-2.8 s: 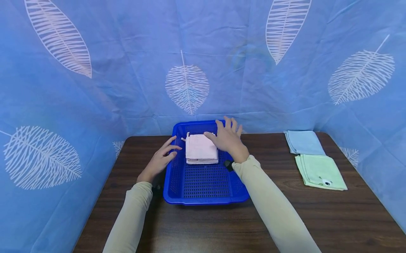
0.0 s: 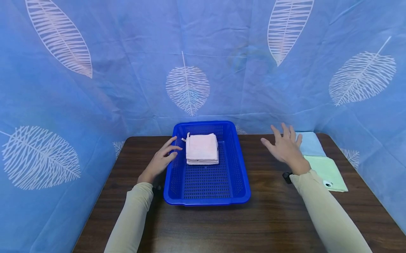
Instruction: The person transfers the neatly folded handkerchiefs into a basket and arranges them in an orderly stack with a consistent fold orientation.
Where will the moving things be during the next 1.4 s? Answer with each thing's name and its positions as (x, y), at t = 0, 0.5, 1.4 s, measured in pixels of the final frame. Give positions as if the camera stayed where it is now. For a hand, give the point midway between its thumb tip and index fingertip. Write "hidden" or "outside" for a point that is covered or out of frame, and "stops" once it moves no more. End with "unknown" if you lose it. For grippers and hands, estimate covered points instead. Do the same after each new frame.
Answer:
right hand: (271, 132) (284, 135) (312, 147)

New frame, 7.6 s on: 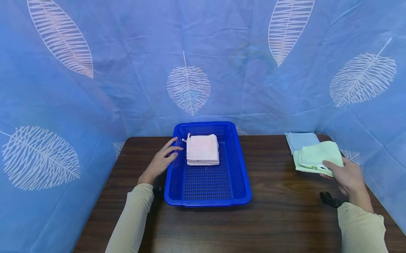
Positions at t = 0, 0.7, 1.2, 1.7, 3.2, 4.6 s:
light green folded handkerchief: (318, 157) (312, 151) (305, 146) (297, 144) (262, 130) (230, 124)
right hand: (334, 157) (325, 152) (316, 147) (309, 144) (274, 130) (242, 123)

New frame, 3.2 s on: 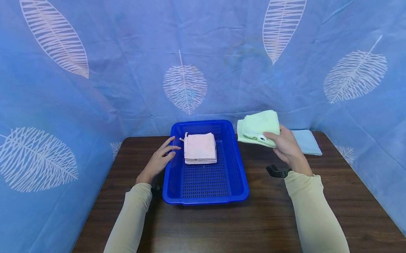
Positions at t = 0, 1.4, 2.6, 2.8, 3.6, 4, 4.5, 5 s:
light green folded handkerchief: (259, 128) (227, 123) (209, 126) (207, 126) (202, 125) (201, 131) (201, 134) (199, 136)
right hand: (270, 127) (239, 122) (220, 126) (219, 126) (215, 126) (215, 129) (217, 131) (214, 134)

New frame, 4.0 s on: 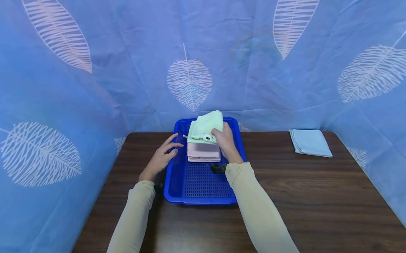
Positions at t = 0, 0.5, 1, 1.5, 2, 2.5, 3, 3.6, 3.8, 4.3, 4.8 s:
light green folded handkerchief: (205, 128) (205, 131) (202, 134) (201, 138) (202, 139) stops
right hand: (220, 127) (222, 128) (218, 131) (216, 136) (218, 134) (217, 135) (216, 138) (218, 126) (221, 120) (237, 113) (247, 114)

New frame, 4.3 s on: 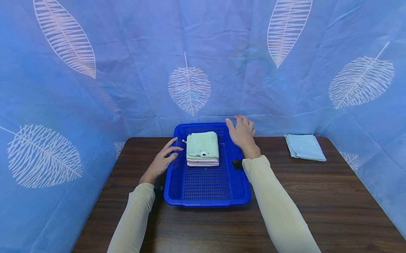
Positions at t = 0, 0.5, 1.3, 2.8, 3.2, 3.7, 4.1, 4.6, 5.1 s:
right hand: (235, 118) (244, 119) (257, 129) (286, 138) (294, 140) (310, 146) (318, 150) (320, 155) (319, 156)

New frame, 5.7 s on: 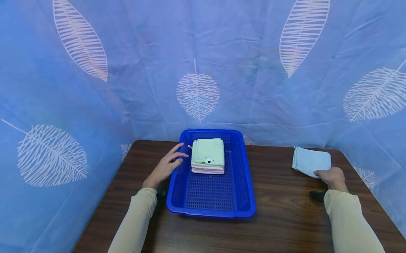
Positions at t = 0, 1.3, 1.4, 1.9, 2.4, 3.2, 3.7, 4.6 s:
light blue folded handkerchief: (311, 162) (307, 160) (307, 160) (304, 154) (298, 150) (290, 144) (281, 139) (258, 135)

